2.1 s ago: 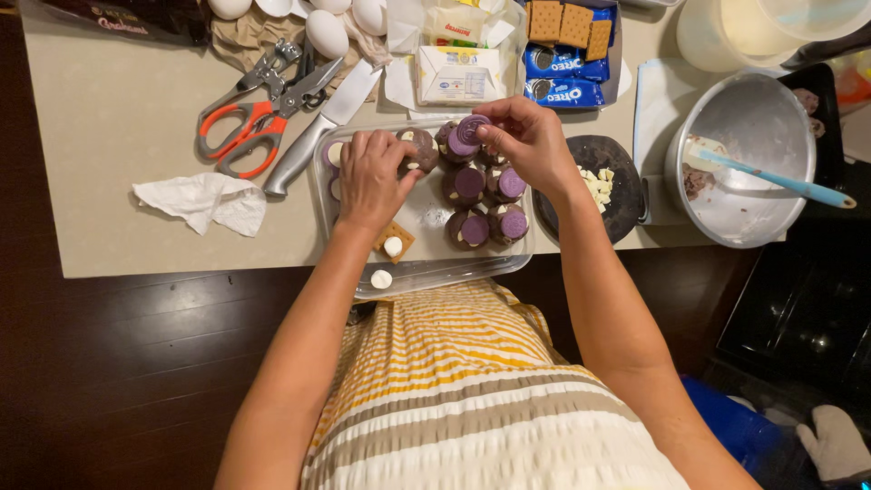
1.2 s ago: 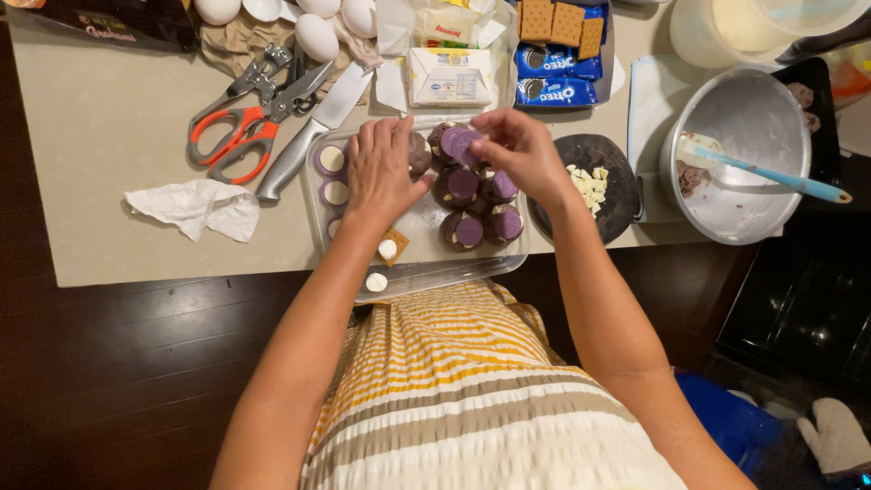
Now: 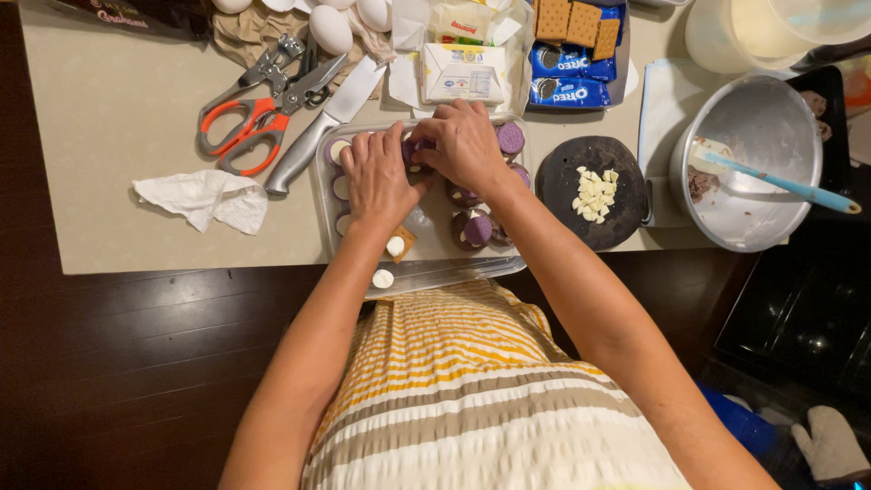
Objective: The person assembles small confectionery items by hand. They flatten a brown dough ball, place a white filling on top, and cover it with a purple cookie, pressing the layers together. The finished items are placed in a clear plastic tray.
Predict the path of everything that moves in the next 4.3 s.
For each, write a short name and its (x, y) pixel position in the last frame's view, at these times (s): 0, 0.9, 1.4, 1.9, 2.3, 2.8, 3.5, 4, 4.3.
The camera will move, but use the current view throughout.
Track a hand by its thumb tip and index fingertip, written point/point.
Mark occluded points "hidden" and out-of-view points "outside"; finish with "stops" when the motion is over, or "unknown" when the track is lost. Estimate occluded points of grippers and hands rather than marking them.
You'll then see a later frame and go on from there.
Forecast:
purple embossed cookie: (419, 144) (423, 180) (427, 170) (444, 176) (457, 170) (451, 179) (449, 186) (459, 184) (471, 189)
brown dough ball with white chips: (418, 155) (427, 185) (441, 172) (456, 169) (463, 177) (460, 181) (455, 189) (463, 193) (465, 194)
left hand: (429, 182)/(399, 123) (441, 213)/(419, 141) (467, 215)/(461, 189) (468, 196)/(464, 163) (467, 222)/(465, 137) (487, 213)/(454, 113) (451, 218)/(418, 137) (442, 224)/(433, 142) (440, 212)/(447, 155)
right hand: (420, 156)/(418, 140) (494, 142)/(425, 144) (479, 161)/(436, 132) (489, 175)/(456, 128) (511, 174)/(467, 132) (507, 172)/(458, 140) (492, 188)/(450, 140) (511, 200)/(459, 139) (516, 171)/(457, 140)

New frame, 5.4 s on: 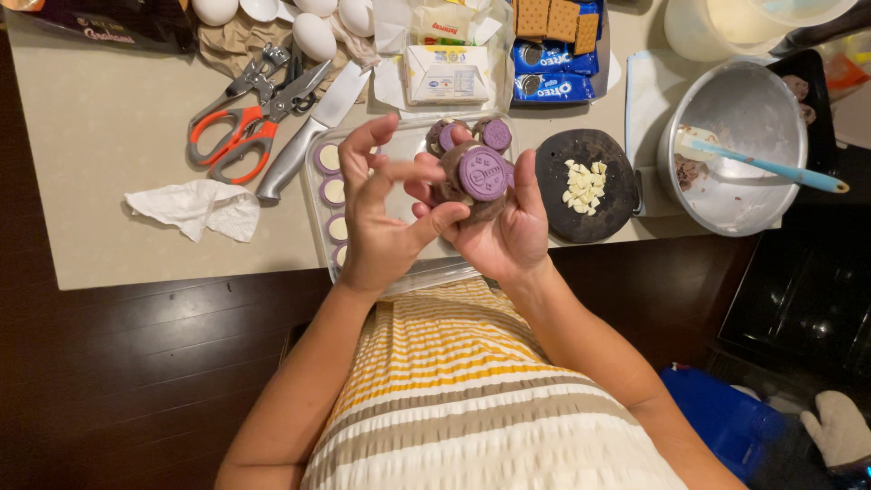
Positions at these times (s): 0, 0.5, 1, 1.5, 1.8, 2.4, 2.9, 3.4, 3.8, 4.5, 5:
purple embossed cookie: (485, 173) (468, 203) (473, 195) (468, 189) (454, 189) (437, 204) (451, 205) (448, 197) (410, 220) (415, 175) (419, 170)
brown dough ball with white chips: (474, 182) (458, 194) (466, 186) (465, 181) (454, 184) (446, 199) (453, 196) (440, 190) (422, 218) (416, 176) (415, 171)
left hand: (468, 215)/(434, 165) (435, 200)/(411, 126) (445, 207)/(449, 150) (477, 233)/(422, 155) (484, 225)/(430, 140) (457, 235)/(435, 153) (464, 242)/(427, 156) (421, 245)/(390, 162) (346, 207)/(392, 185) (398, 169)/(374, 137) (426, 183)/(423, 170)
right hand: (537, 150)/(459, 127) (504, 163)/(455, 147) (510, 154)/(460, 134) (504, 156)/(461, 131) (497, 156)/(450, 135) (507, 171)/(426, 154) (469, 176)/(437, 157) (466, 175)/(430, 155) (482, 183)/(427, 158) (423, 192)/(395, 155) (478, 181)/(471, 154)

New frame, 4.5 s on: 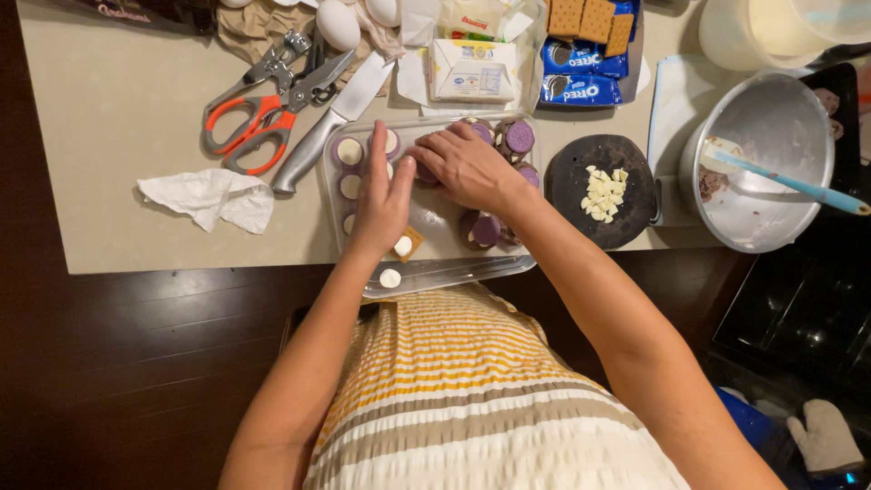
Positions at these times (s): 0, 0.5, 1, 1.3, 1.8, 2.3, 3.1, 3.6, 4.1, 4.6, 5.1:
purple embossed cookie: (426, 170) (431, 164) (431, 164) (432, 157) (427, 142) stops
brown dough ball with white chips: (427, 170) (427, 165) (428, 166) (428, 159) (423, 145) stops
purple cookie half with white cream: (388, 142) (388, 142) (388, 142) (388, 142) (388, 142) (383, 144) (370, 151) (361, 220) (375, 202) stops
left hand: (408, 160)/(384, 125) (435, 176)/(434, 162) (419, 192)/(417, 158) (419, 179)/(420, 153) (412, 180)/(405, 133) (391, 167)/(364, 145) (371, 175)/(348, 151) (359, 239)/(358, 205) (382, 231)/(373, 197) (524, 211)/(536, 188) (605, 203)/(620, 180)
right hand: (431, 185)/(405, 146) (490, 178)/(485, 149) (415, 241)/(427, 200) (409, 218)/(419, 190) (414, 207)/(421, 179) (403, 230)/(392, 221) (412, 233)/(406, 221) (420, 242)/(395, 214) (421, 247)/(411, 207) (563, 211)/(568, 192) (740, 196)/(741, 183)

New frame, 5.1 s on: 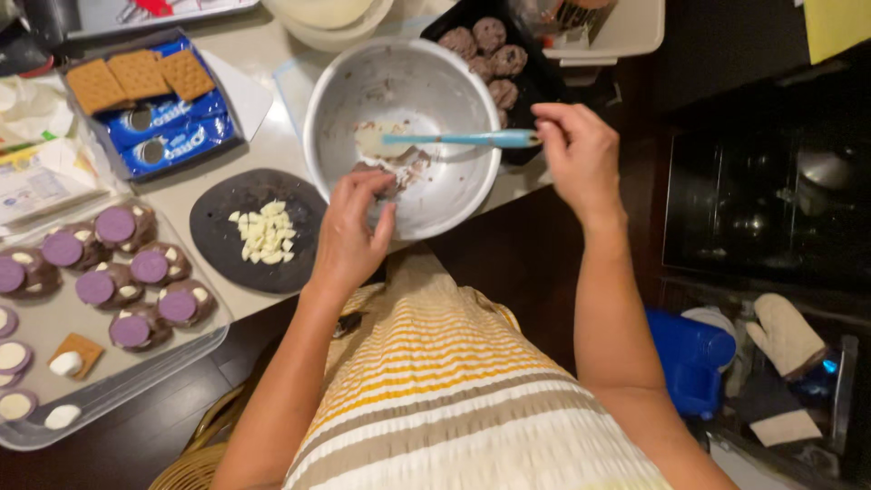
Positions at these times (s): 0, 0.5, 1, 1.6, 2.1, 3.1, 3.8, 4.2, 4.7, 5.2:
brown dough ball: (502, 94) (484, 117) (504, 152) (437, 134) (386, 169) (277, 221) (248, 232) (202, 260) (152, 334) (161, 308)
white marshmallow piece: (65, 363) (65, 363) (65, 363) (65, 363) (65, 363) (65, 363) (65, 363) (65, 363) (47, 359) outside
square graham cracker piece: (76, 357) (76, 357) (76, 357) (76, 357) (76, 357) (76, 357) (76, 357) (76, 357) (76, 357) (120, 318)
left hand: (389, 205)/(387, 176) (450, 166)/(454, 139) (467, 195)/(468, 169) (412, 135)/(415, 106) (385, 178)/(373, 148) (271, 232)/(263, 200) (218, 241)/(223, 211) (183, 274)/(176, 253) (143, 341)/(116, 331) (147, 331)/(128, 300)
right hand: (546, 128)/(540, 114) (495, 138)/(471, 102) (511, 161)/(504, 140) (444, 145)/(432, 113) (404, 192)/(381, 138) (287, 229)/(273, 200) (273, 248)/(240, 203) (232, 238)/(209, 218) (171, 307)/(150, 291) (151, 329)/(109, 328)

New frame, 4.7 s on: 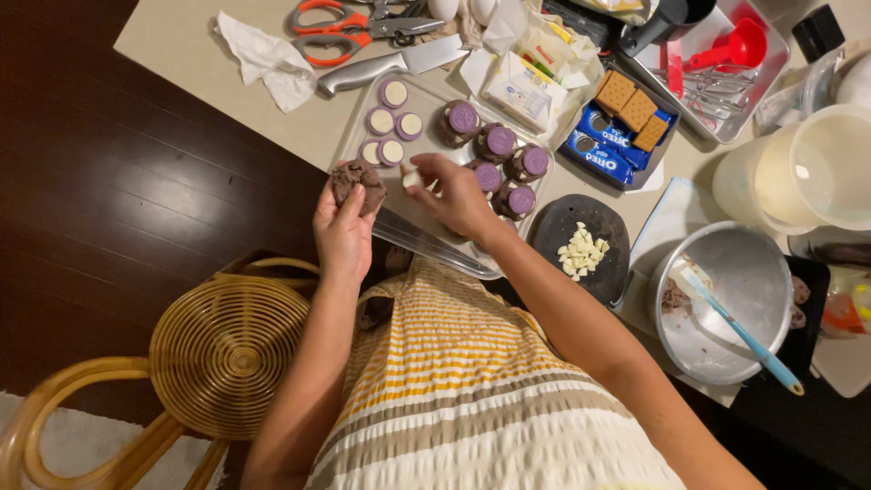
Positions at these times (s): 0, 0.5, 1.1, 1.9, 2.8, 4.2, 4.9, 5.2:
brown dough ball: (358, 185) (392, 182) (384, 183) (434, 180) hidden (530, 253) (539, 249) (545, 246)
white marshmallow piece: (411, 178) (392, 185) (383, 185) hidden hidden hidden hidden hidden
square graham cracker piece: (410, 173) (418, 174) (426, 175) (444, 193) hidden hidden hidden hidden
left hand: (359, 188)/(347, 161) (379, 189)/(389, 158) (382, 187)/(379, 160) (433, 201)/(415, 149) (536, 241)/(549, 215) (522, 211)/(551, 218) (516, 201)/(547, 190) (527, 199)/(571, 207)
right hand: (407, 192)/(409, 170) (402, 199)/(396, 175) (428, 170)/(439, 137) (470, 145)/(410, 147) (545, 185)/(475, 177) (558, 244)/(534, 203) (556, 233)/(541, 221) (577, 243)/(564, 210)

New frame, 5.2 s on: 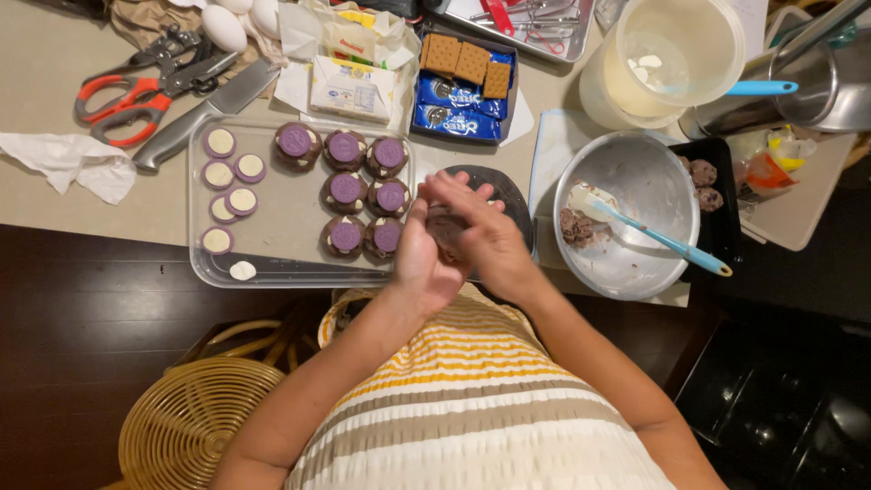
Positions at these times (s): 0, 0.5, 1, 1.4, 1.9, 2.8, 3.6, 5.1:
brown dough ball: (448, 230) (469, 237) (469, 248) (469, 255) hidden hidden (359, 251) (425, 232)
left hand: (421, 188)/(467, 179) (401, 190)/(464, 152) (438, 199)/(484, 179) (419, 193)/(489, 189) (433, 196)/(501, 198) (428, 209)/(494, 205) (342, 202)/(367, 195) (414, 206)/(435, 206)
right hand: (461, 221)/(442, 191) (445, 236)/(453, 213) (426, 261)/(413, 217) (440, 250)/(443, 226) (444, 257)/(443, 240) (446, 286)/(432, 243) (377, 260)/(362, 213) (469, 229)/(466, 220)

